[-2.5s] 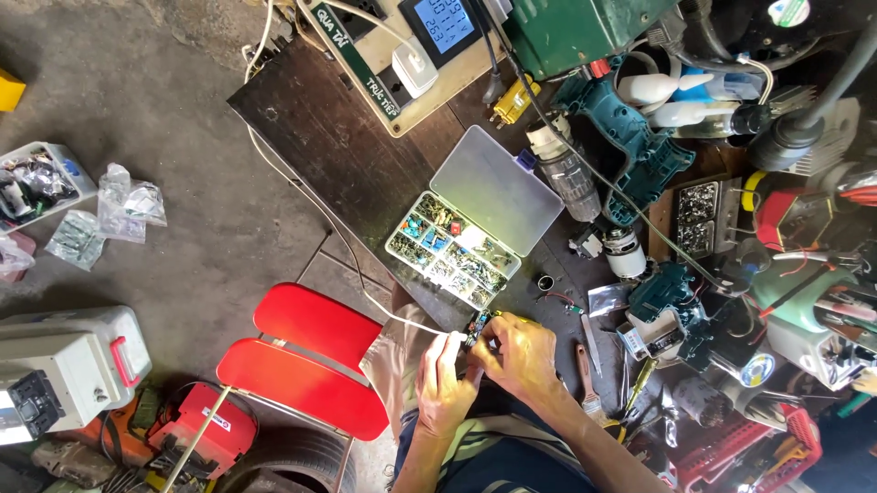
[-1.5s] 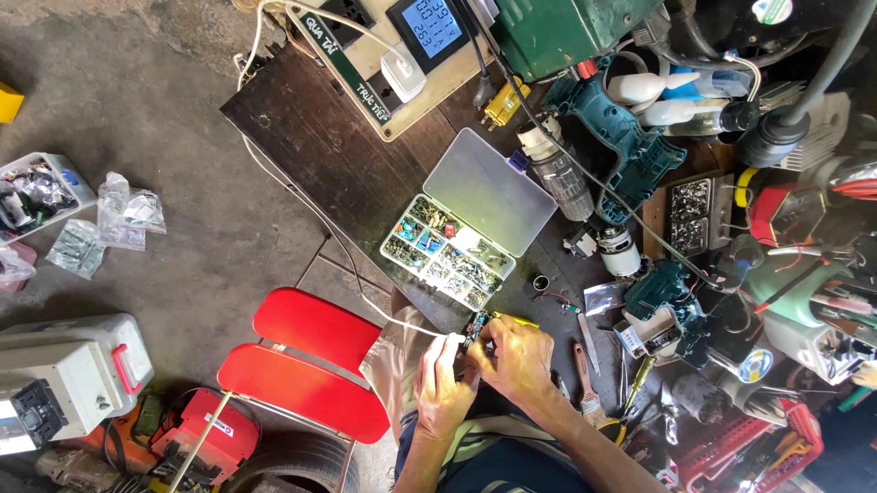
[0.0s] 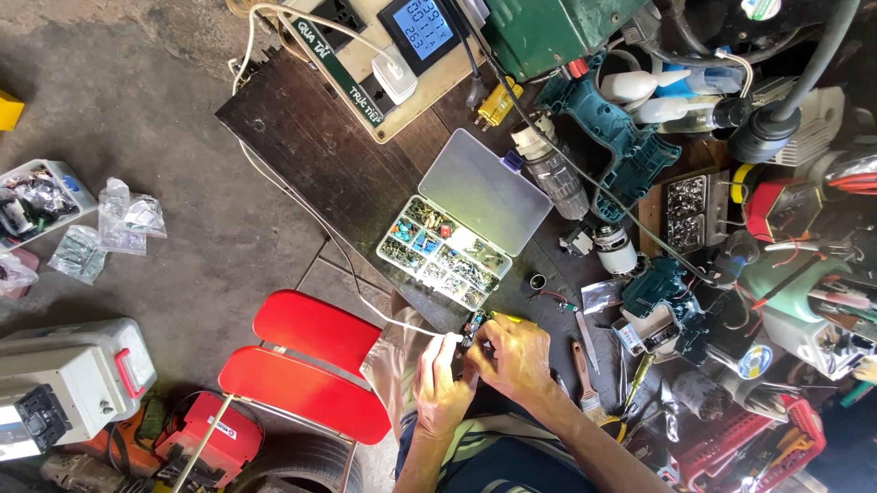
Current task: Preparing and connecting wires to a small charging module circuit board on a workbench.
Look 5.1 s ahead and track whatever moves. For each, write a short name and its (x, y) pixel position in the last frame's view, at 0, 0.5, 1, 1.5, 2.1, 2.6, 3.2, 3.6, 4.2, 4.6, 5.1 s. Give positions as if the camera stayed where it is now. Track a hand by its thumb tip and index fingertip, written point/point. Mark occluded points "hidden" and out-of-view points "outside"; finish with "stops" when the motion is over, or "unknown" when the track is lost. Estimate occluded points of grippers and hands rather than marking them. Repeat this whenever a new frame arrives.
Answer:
small circuit board with yellow-edged battery and coil: (482, 323) (483, 323) (487, 324) (503, 328) stops
white USB charging cable: (337, 241) (338, 241) (340, 240) (316, 46) stops
tiny thin wire piece: hidden hidden hidden (491, 374) (496, 390) (506, 378) (520, 364) (531, 340) (536, 319) (539, 306) (542, 290)
left hand: (463, 350)/(451, 336) (468, 349)/(451, 335) (475, 348)/(450, 334) (479, 371)/(472, 361) (491, 396)/(497, 401) (497, 383)/(495, 385) (508, 370)/(509, 373) (524, 341)/(522, 342) (510, 281)/(507, 285) (502, 275)/(501, 279) (497, 271)/(501, 277)
right hand: (476, 343)/(482, 344) (478, 343)/(483, 343) (494, 341)/(494, 348) (499, 372)/(503, 382) (506, 391)/(515, 401) (519, 373)/(527, 386) (531, 358)/(533, 368) (538, 342)/(540, 346) (561, 320)/(563, 325) (552, 308)/(553, 310) (547, 291)/(545, 297)

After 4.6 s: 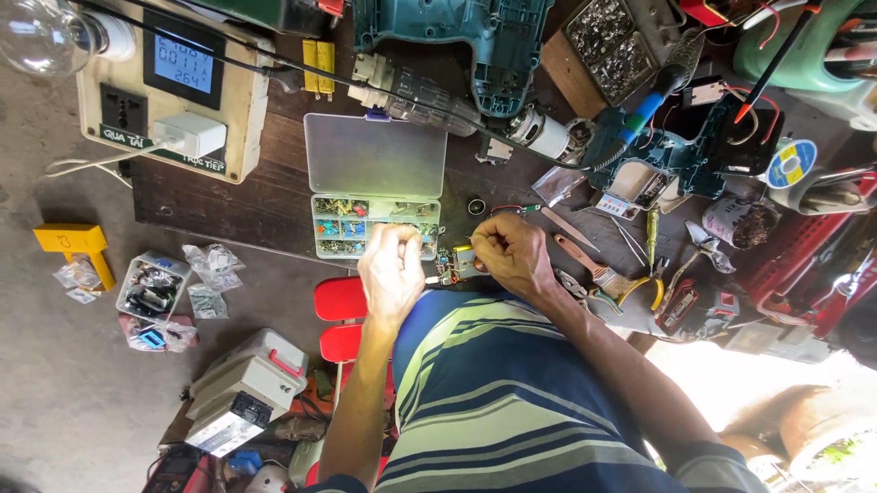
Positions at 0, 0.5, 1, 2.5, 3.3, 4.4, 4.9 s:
tiny thin wire piece: (456, 249) (457, 231) (415, 232) (437, 248) (441, 241) (442, 251) (449, 266)
left hand: (413, 236)/(414, 240) (404, 236)/(408, 241) (407, 238)/(409, 241) (427, 251)/(438, 258) (433, 244)/(446, 246) (442, 260)/(446, 258) (445, 273)/(449, 282)
right hand: (474, 242)/(475, 245) (461, 230)/(463, 236) (423, 234)/(417, 230) (446, 247)/(444, 245) (450, 240)/(449, 236) (445, 246)/(438, 243) (454, 266)/(454, 273)

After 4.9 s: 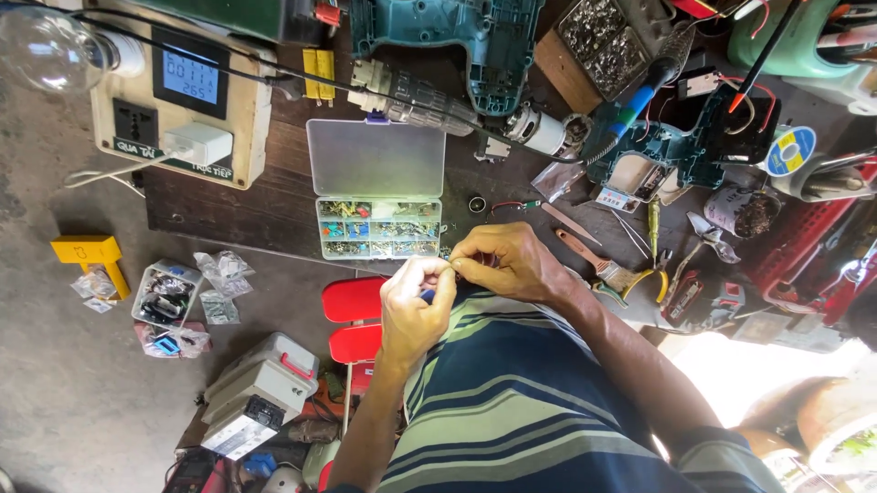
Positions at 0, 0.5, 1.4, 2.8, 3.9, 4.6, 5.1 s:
white USB charging cable: (119, 179) (119, 179) (119, 179) (119, 179) (119, 179) (346, 295) (340, 299)
tiny thin wire piece: (449, 262) (464, 278) (476, 296) (457, 311) (446, 281) stops
left hand: (446, 269)/(450, 277) (454, 284)/(464, 285) (467, 295)/(476, 301) (456, 311)/(461, 312) (444, 287)/(410, 283) (443, 288)/(416, 284) (440, 288)/(421, 284)
right hand: (454, 261)/(455, 268) (468, 274)/(469, 280) (481, 302)/(482, 309) (454, 314)/(458, 321) (454, 280)/(459, 286) stops

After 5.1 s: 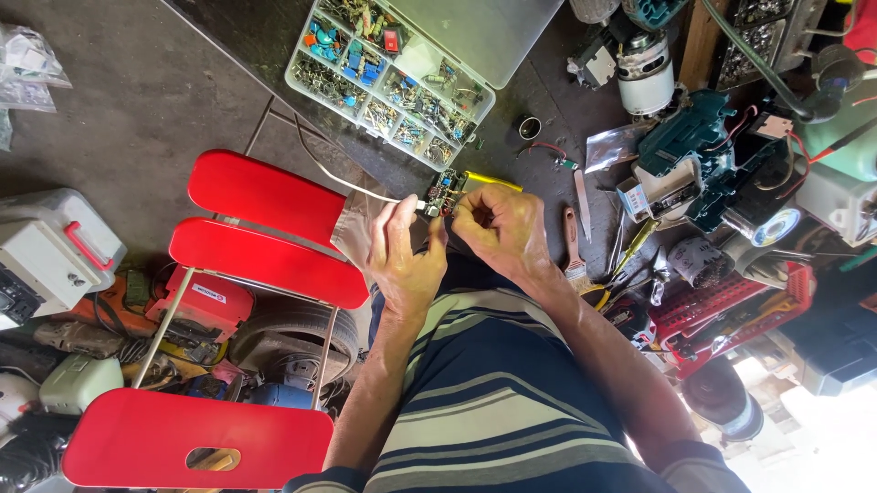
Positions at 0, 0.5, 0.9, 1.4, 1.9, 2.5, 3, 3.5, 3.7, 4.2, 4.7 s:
white USB charging cable: (312, 156) (294, 151) (290, 151) (287, 151) (285, 153) (282, 150) (275, 134) stops

